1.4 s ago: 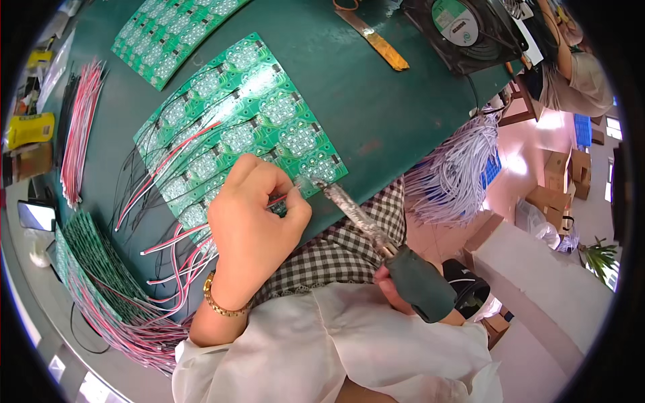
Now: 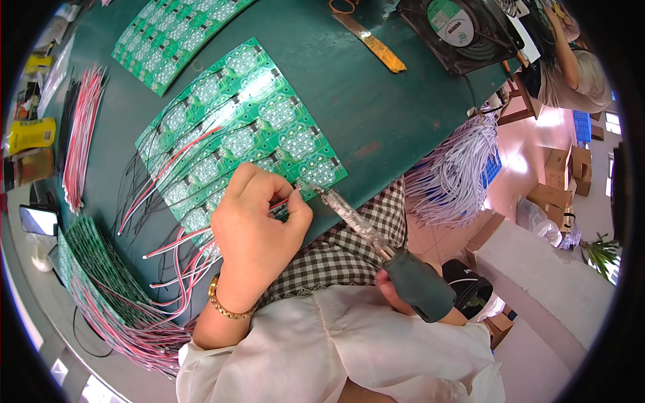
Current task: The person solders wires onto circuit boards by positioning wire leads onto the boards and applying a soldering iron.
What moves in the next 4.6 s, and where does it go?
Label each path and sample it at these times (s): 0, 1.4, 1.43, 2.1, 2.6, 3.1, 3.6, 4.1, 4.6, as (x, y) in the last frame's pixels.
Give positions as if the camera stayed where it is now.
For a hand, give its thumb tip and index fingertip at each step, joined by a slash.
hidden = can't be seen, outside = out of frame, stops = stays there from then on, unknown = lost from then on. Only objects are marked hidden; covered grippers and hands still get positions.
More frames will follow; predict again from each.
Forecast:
dark green soldering gun: (408, 270) (422, 261) (426, 258) (409, 175) (378, 119) (367, 110) (375, 123) (376, 107) (376, 109)
red and white wire lead: (212, 229) (210, 229) (210, 229) (207, 234) (204, 238) (200, 242) (197, 246) stops
left hand: (287, 195)/(284, 197) (284, 196)/(279, 196) (285, 195)/(280, 196) (285, 196)/(277, 198) (284, 253)/(268, 194) (286, 245)/(267, 199) unknown
right hand: (376, 287)/(385, 268) (395, 273)/(393, 257) (395, 277)/(394, 258) (373, 221)/(365, 204) (342, 168)/(339, 134) (336, 164)/(329, 130) (344, 177)/(345, 140) (347, 169)/(343, 129) (346, 175)/(341, 134)

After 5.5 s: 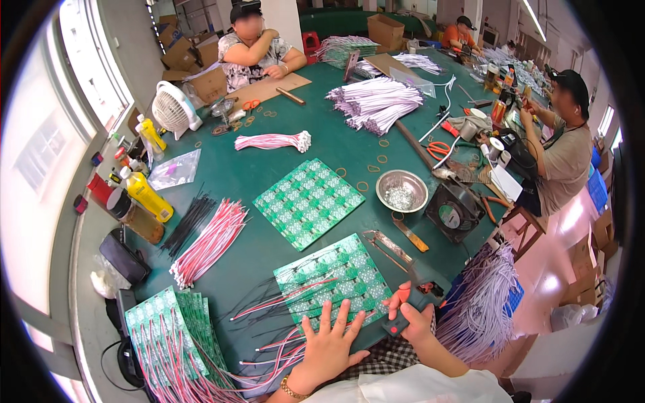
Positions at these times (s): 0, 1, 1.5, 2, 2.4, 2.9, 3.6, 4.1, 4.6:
dark green soldering gun: (422, 276) (417, 272) (415, 274) (417, 273) (443, 287) (473, 288) (456, 303) (422, 311) (424, 302)
red and white wire lead: (282, 297) (282, 297) (282, 297) (282, 297) (282, 297) (282, 297) (273, 297) (356, 344) (347, 320)
left hand: (367, 353)/(363, 315) (368, 353)/(362, 313) (367, 354)/(360, 315) (367, 352)/(361, 313) (367, 355)/(361, 316) (350, 349)/(350, 311) (315, 281)/(313, 277) (376, 342)/(374, 327) (342, 350)/(343, 332)
right hand: (402, 306)/(403, 285) (400, 302)/(401, 284) (400, 304)/(399, 286) (401, 303)/(401, 283) (422, 314)/(425, 294) (456, 316)/(457, 298) (435, 331)/(438, 312) (389, 350)/(399, 319) (395, 336)/(402, 310)

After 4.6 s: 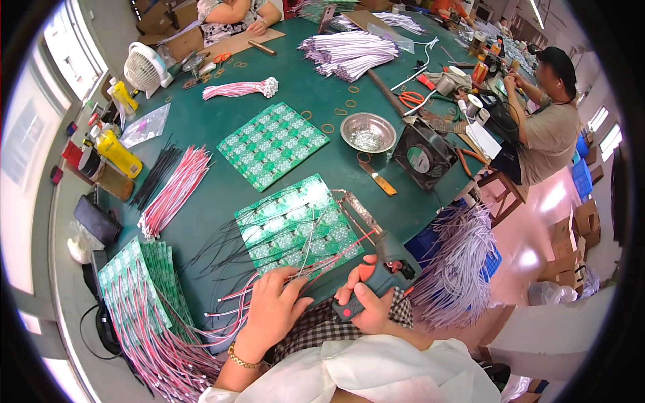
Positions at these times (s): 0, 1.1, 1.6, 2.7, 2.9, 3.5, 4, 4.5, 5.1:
dark green soldering gun: (391, 249) (410, 241) (398, 262) (383, 267) (386, 266) (385, 264) (400, 264) (417, 264) (405, 270)
red and white wire lead: (309, 267) (298, 267) (301, 258) (304, 261) (307, 260) (298, 281) (287, 284) (297, 280) (289, 285)
left hand: (304, 300)/(304, 279) (276, 315)/(275, 304) (316, 298)/(320, 295) (330, 294)/(327, 290) (335, 295)/(332, 289) (335, 301)/(334, 294) (306, 288)/(312, 285) (255, 275)/(267, 272) (221, 271)/(234, 269)
right hand: (359, 285)/(366, 256) (374, 269)/(387, 245) (363, 289)/(377, 261) (338, 305)/(357, 269) (342, 300)/(362, 269) (342, 301)/(361, 271) (358, 296)/(378, 270) (375, 291)/(396, 269) (366, 294)/(382, 276)

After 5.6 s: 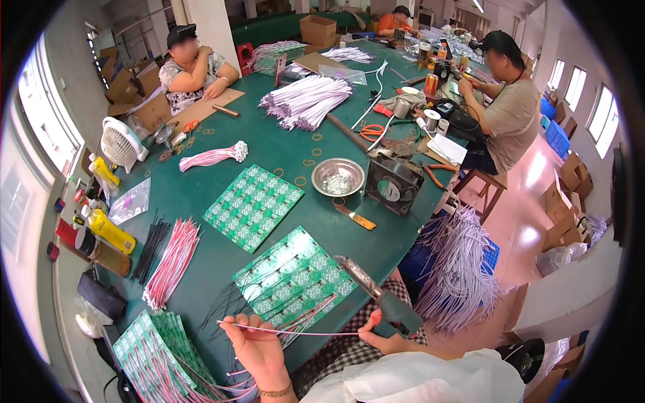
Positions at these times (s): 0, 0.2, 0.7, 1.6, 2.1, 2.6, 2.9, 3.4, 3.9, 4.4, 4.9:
dark green soldering gun: (391, 305) (389, 312) (390, 310) (394, 294) (367, 291) (355, 284) (357, 273) (350, 272) (349, 272) (359, 273) (384, 261)
red and white wire lead: (292, 333) (292, 337) (267, 347) (267, 341) (266, 338) (284, 329) (296, 322) (309, 324) (310, 322) (319, 322) (337, 319)
left hand: (222, 325)/(231, 320) (220, 323)/(226, 318) (202, 336)/(202, 328) (205, 395)/(193, 387) (294, 328)/(294, 325) (325, 320)/(327, 317) (316, 315)/(316, 313) (322, 319)/(321, 314) (323, 317)/(320, 315) (328, 321)/(326, 314) (330, 329)/(327, 315)
right hand: (363, 334)/(369, 315) (360, 340)/(367, 320) (367, 339)/(371, 318) (376, 324)/(376, 306) (357, 323)/(353, 305) (346, 317)/(344, 301) (343, 311)/(341, 289) (335, 315)/(335, 288) (333, 316)/(336, 287) (338, 314)/(341, 287) (355, 304)/(364, 276)

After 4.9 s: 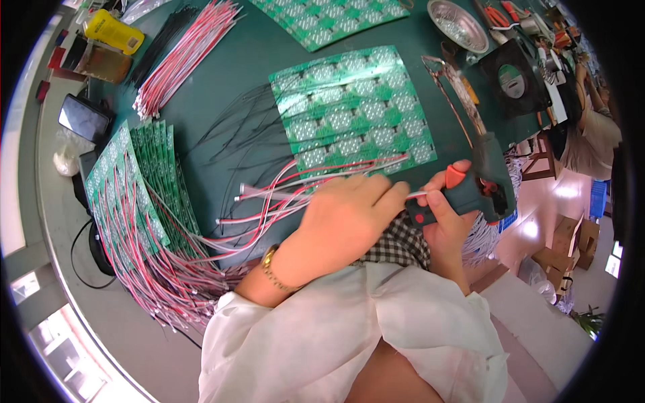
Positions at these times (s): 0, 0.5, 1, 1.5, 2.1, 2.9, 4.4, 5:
dark green soldering gun: (488, 161) (528, 165) (457, 164) (433, 166) (454, 163) (474, 182) (478, 223) (488, 206)
red and white wire lead: (401, 198) (390, 172) (309, 183) (312, 165) (343, 167) (355, 165) (379, 190) (318, 174)
left hand: (388, 209)/(397, 189) (350, 208)/(334, 211) (370, 207)/(378, 201) (377, 196)/(377, 189) (394, 198)/(399, 185) (396, 197)/(399, 194) (317, 136)/(338, 125) (217, 270)/(194, 215)
right hand: (429, 191)/(453, 161) (478, 179)/(499, 157) (404, 195)/(430, 166) (390, 212)/(406, 173) (397, 200)/(419, 169) (410, 213)/(440, 183) (425, 228)/(450, 218) (450, 216)/(465, 199)

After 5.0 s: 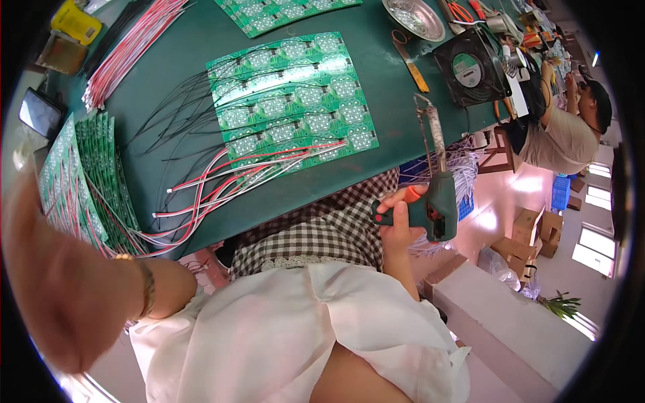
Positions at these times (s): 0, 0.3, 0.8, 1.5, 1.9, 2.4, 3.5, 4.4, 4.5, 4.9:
dark green soldering gun: (441, 191) (417, 187) (407, 182) (402, 172) (401, 165) (405, 189) (362, 218) (374, 220) (371, 216) (364, 220)
red and white wire lead: (245, 156) (207, 147) (190, 147) (206, 166) (187, 164) (184, 157) stops
left hand: (107, 254)/(86, 193) (276, 142)/(296, 128) (254, 152)/(268, 137) (269, 166)/(278, 160) (248, 140)/(253, 135) (249, 153)/(259, 138) stops
right hand: (399, 202)/(415, 185) (381, 206)/(390, 183) (370, 208)/(378, 181) (361, 203)/(369, 174) (359, 198)/(369, 168) (358, 223)/(365, 189) (341, 232)/(341, 234) (344, 237)/(341, 220) (342, 243)/(337, 232) (338, 245)/(337, 241)

